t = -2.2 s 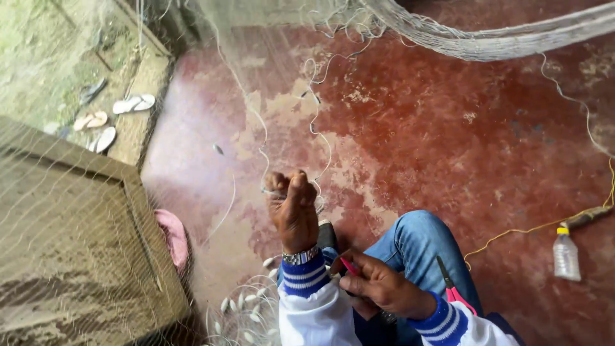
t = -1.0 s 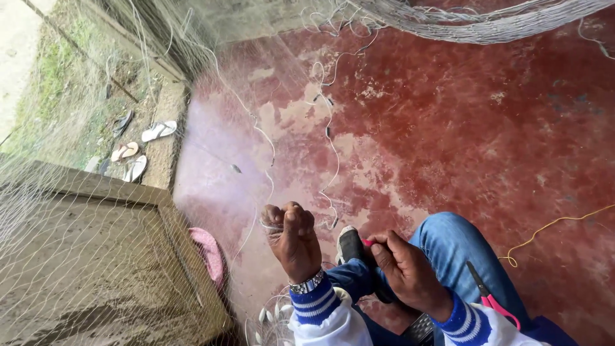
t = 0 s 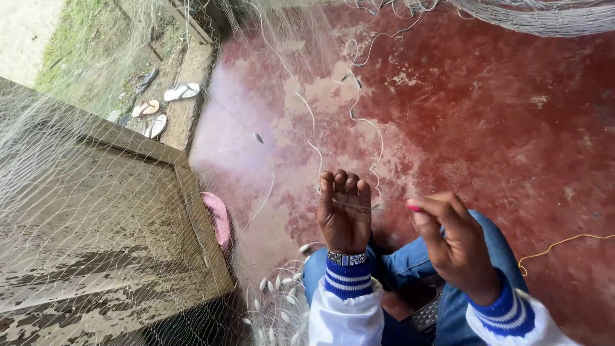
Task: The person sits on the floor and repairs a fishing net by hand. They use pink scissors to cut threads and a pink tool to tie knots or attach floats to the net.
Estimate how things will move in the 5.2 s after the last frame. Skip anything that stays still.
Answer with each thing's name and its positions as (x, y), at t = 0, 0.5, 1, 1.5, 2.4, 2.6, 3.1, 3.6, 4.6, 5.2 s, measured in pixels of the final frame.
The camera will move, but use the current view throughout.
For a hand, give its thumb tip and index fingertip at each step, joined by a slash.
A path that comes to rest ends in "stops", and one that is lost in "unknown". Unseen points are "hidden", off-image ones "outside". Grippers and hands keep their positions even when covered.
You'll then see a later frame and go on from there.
pink netting needle: (414, 208) (375, 186) (345, 184) (350, 307) (341, 235) (356, 230) (360, 240) (335, 182) (361, 149) (361, 140)
white fishing net with cord and floats: (341, 200) (342, 205) (334, 197) (332, 197) (319, 195) (313, 193) (312, 194) (319, 197) (322, 191) (321, 191)
left hand: (323, 184)/(327, 176) (332, 188)/(338, 184) (354, 199)/(341, 189) (330, 182)/(329, 180) (351, 184)/(332, 179) (322, 180)/(318, 184) (325, 179)/(321, 182) (315, 179)/(318, 186) (326, 182)/(318, 180) (329, 181)/(321, 178)
right hand: (418, 218)/(410, 205) (387, 187)/(382, 178) (348, 191)/(342, 175) (341, 333)/(324, 328) (347, 228)/(340, 216) (358, 227)/(351, 221) (360, 224)/(353, 225) (336, 189)/(331, 172) (349, 161)/(340, 171) (348, 155)/(331, 149)

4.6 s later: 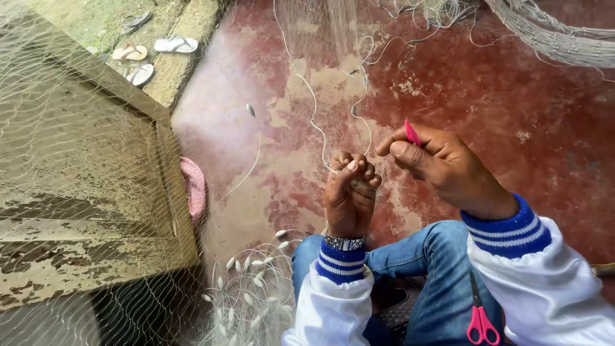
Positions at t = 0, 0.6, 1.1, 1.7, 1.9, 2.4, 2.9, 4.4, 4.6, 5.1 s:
pink netting needle: (412, 135) (413, 125) (374, 204) (381, 159) (370, 168) (436, 226) (405, 210) (356, 166) (348, 238) (386, 190)
left hand: (353, 164)/(344, 161) (357, 164)/(348, 159) (361, 159)/(352, 156) (345, 158)/(350, 153) (347, 159)/(352, 154) (363, 157)/(360, 151) (357, 162)/(354, 152) (360, 174)/(360, 163) (355, 176)/(354, 163) (365, 172)/(353, 165)
right hand: (396, 145)/(380, 155) (395, 139)/(376, 129) (363, 209)/(346, 179) (385, 163)/(380, 157) (378, 171)/(374, 159) (416, 220)/(406, 203) (399, 215)/(393, 203) (363, 169)/(358, 152) (341, 244)/(327, 241) (392, 202)/(385, 192)

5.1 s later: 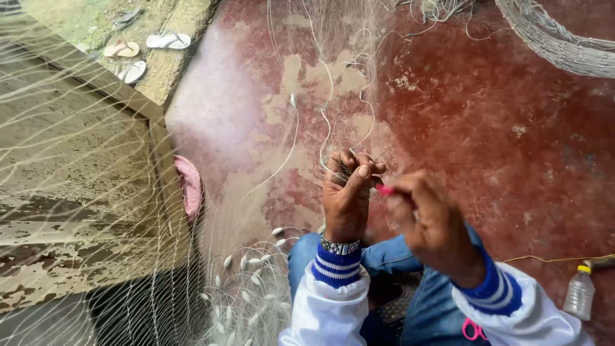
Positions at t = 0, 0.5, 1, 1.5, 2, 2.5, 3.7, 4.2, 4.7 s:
pink netting needle: (385, 190) (404, 178) (582, 302) (463, 258) (391, 178) (374, 168) (444, 168) (375, 171) (384, 186)
left hand: (365, 172)/(352, 164) (366, 169)/(356, 161) (371, 170)/(353, 158) (376, 172)/(353, 162) (349, 157)/(354, 160) (359, 161)/(357, 163) (381, 169)/(359, 165) (373, 166)/(371, 161) (352, 168)/(352, 160)
right hand: (392, 202)/(385, 192) (398, 186)/(390, 167) (561, 303)/(526, 281) (455, 268)/(426, 263) (391, 187)/(379, 175) (379, 176)/(374, 153) (417, 184)/(402, 177) (386, 184)/(381, 170) (449, 284)/(469, 272)

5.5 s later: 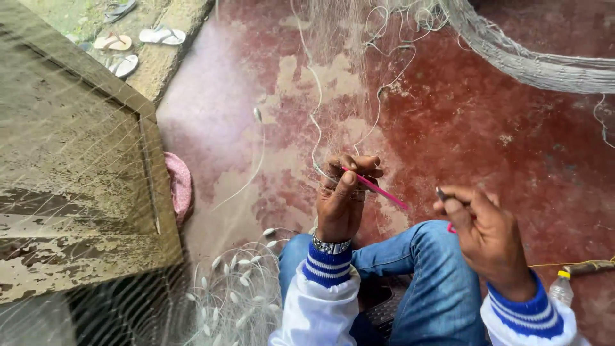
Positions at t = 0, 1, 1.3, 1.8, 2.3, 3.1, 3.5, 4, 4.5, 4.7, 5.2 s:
pink netting needle: (376, 188) (375, 187) (377, 183) (377, 184) (373, 185) (440, 271) (516, 285) (438, 268) (417, 283) (417, 306) (487, 285)
pink-handled scissors: (448, 210) (390, 177) (383, 181) (375, 178) (406, 200) outside outside outside outside outside outside
white fishing net with cord and floats: (336, 179) (332, 179) (333, 180) (336, 181) (336, 181) (301, 182) (352, 311) (340, 344) (345, 330) (369, 313) (371, 254)
left hand: (351, 176)/(352, 168) (348, 175)/(349, 166) (349, 179)/(346, 167) (357, 181)/(355, 169) (348, 175)/(344, 166) (283, 165)/(280, 142) (327, 305)/(341, 259) (306, 340)/(324, 301) (309, 326)/(324, 293) (342, 321)/(362, 291) (345, 231)/(354, 230)
right hand: (449, 207)/(444, 194) (392, 176)/(392, 164) (387, 182)/(386, 171) (379, 176)/(376, 168) (368, 192)/(377, 176) (452, 281)/(441, 261) (503, 292)/(488, 276) (419, 279)/(422, 269) (409, 282)/(401, 279) (424, 287)/(392, 286) (505, 262)/(493, 253)

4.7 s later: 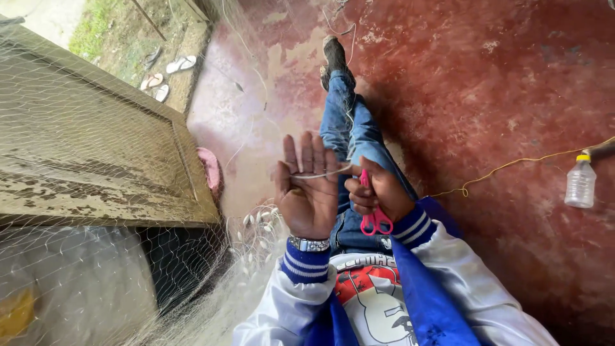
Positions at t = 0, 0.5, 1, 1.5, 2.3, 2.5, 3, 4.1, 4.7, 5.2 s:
pink netting needle: (364, 180) (435, 161) (445, 162) (430, 161) (379, 181) (396, 165) (395, 170) (362, 208) (367, 210) (367, 210)
pink-handled scissors: (374, 213) (423, 180) (431, 180) (419, 182) (384, 203) (390, 190) (389, 196) (375, 211) (370, 205) (371, 167)
white fishing net with cord and floats: (312, 175) (335, 161) (350, 177) (351, 182) (356, 193) (350, 191) (338, 178) (339, 172) (335, 170) (344, 174)
left hand: (279, 166)/(287, 140) (316, 152)/(322, 148) (339, 163)/(340, 167) (355, 169)/(356, 163) (350, 173)/(356, 171) (341, 173)/(347, 170) (329, 165)/(328, 158) (331, 164)/(333, 157) (327, 163)/(330, 154) (342, 169)/(345, 159)
right hand: (365, 161)/(340, 166) (441, 133)/(431, 131) (457, 139)/(444, 141) (436, 136)/(422, 138) (374, 157)/(367, 168) (395, 146)/(389, 148) (396, 152)/(389, 153) (373, 216)/(370, 208) (367, 206)/(372, 203) (372, 164)/(368, 165)

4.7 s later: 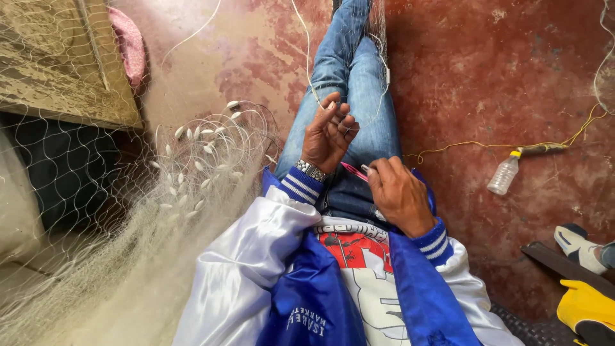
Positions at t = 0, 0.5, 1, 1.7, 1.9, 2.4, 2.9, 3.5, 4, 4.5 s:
pink-handled scissors: (371, 172) (398, 132) (385, 126) (383, 130) (385, 131) (383, 129) (388, 131) (383, 127) (383, 146) (373, 162)
white fishing net with cord and floats: (338, 117) (351, 128) (354, 126) (358, 124) (358, 124) (358, 124) (356, 124) (354, 123) (341, 123) (337, 123)
left hand: (331, 106)/(336, 94) (351, 121)/(356, 108) (350, 114)/(359, 114) (356, 113)/(366, 115) (354, 113)/(362, 116) (357, 115)/(364, 118) (353, 114)/(364, 117) (352, 115)/(363, 118) (327, 104)/(347, 105) (321, 106)/(340, 101)
right hand: (369, 174)/(372, 170) (403, 129)/(393, 127) (376, 125)/(375, 123) (375, 126)/(372, 126) (374, 129)/(373, 127) (374, 126)/(371, 125) (373, 128)/(375, 126) (373, 123)/(372, 121) (366, 147)/(371, 145) (353, 174)/(356, 163)

